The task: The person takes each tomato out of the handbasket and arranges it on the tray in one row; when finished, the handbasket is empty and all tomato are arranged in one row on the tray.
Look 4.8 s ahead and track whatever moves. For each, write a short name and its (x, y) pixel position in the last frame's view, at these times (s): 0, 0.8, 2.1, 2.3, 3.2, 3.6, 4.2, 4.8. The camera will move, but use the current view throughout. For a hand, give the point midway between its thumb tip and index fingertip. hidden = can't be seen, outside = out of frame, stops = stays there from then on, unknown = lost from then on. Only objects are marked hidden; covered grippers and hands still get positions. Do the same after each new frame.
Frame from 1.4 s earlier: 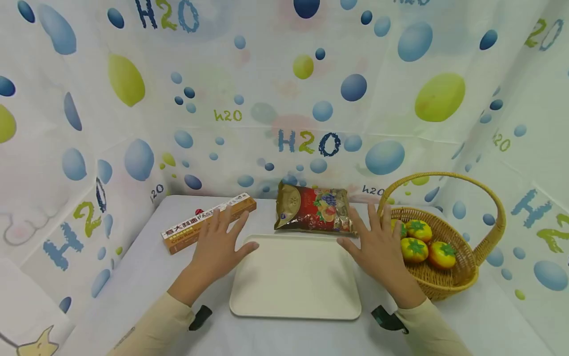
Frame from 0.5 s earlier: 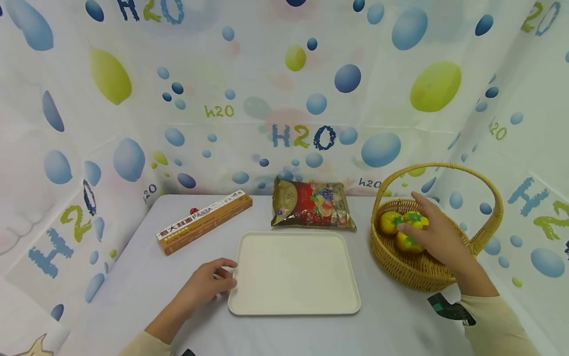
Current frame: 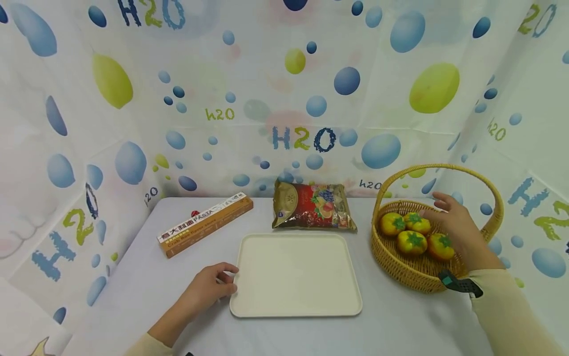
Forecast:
yellow-red tomato with green stem: (417, 223) (417, 223) (418, 217) (418, 212) (423, 217) (402, 219) (328, 218) (280, 224)
left hand: (231, 281) (231, 282) (231, 283) (231, 283) (228, 296) stops
right hand: (419, 200) (413, 208) (411, 212) (412, 206) (419, 208) (399, 211) (323, 211) (271, 219)

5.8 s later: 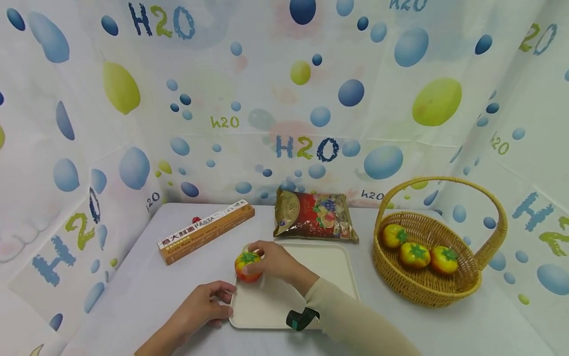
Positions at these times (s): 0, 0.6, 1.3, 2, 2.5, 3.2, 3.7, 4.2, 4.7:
right hand: (239, 260) (240, 261) (240, 264) (250, 260) (324, 256) (393, 228) (417, 216) (402, 214) (389, 224)

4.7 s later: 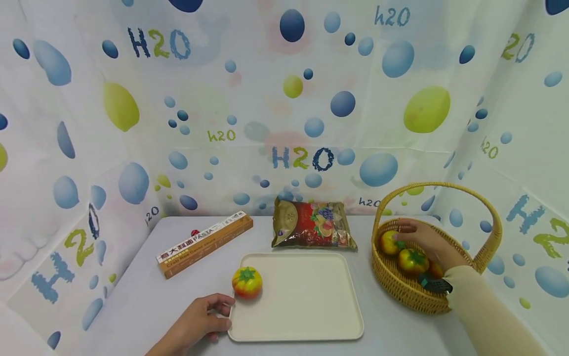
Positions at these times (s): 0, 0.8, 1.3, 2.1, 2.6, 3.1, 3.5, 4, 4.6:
yellow-red tomato with green stem: (391, 242) (393, 241) (396, 236) (414, 226) (405, 234) (366, 227) (342, 228) (324, 231) (299, 249)
right hand: (387, 230) (383, 237) (383, 232) (409, 217) (401, 226) (361, 221) (336, 223) (318, 226) (293, 244)

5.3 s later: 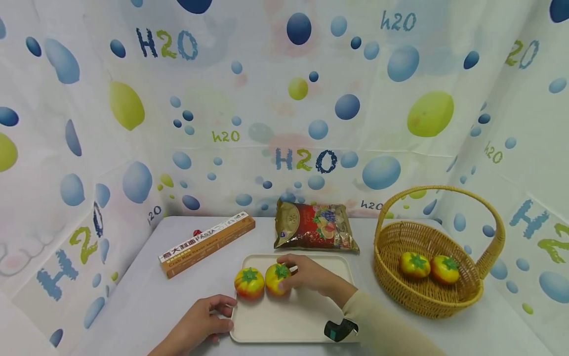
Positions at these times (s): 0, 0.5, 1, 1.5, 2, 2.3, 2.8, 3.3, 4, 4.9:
right hand: (270, 273) (271, 276) (272, 273) (289, 263) (341, 256) (378, 248) (416, 235) (425, 238) (434, 239) (433, 243)

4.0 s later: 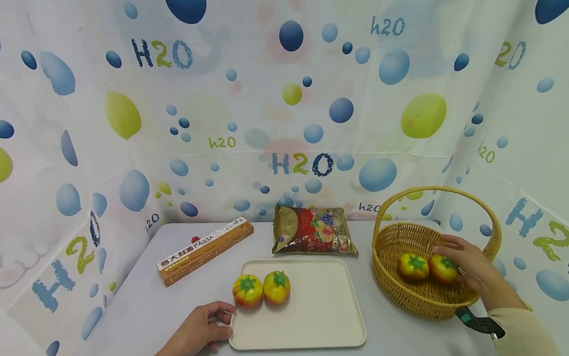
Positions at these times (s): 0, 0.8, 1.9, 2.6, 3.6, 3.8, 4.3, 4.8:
yellow-red tomato with green stem: (444, 268) (436, 261) (432, 253) (420, 240) (358, 247) (345, 250) (323, 262) (307, 281)
right hand: (432, 239) (431, 244) (427, 245) (415, 231) (352, 238) (338, 241) (316, 252) (300, 272)

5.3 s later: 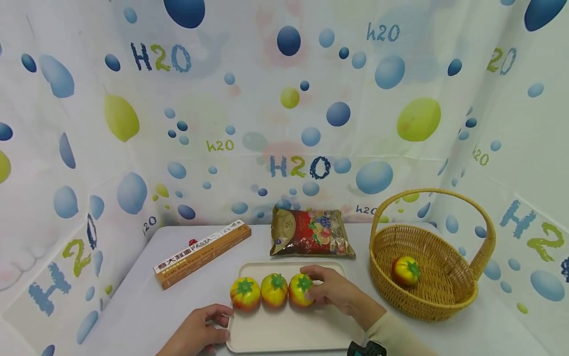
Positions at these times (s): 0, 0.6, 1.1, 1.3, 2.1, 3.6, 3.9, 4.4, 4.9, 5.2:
right hand: (295, 283) (295, 281) (295, 282) (295, 283) (307, 274) (412, 223) (405, 235) (396, 256) (394, 267) (395, 263)

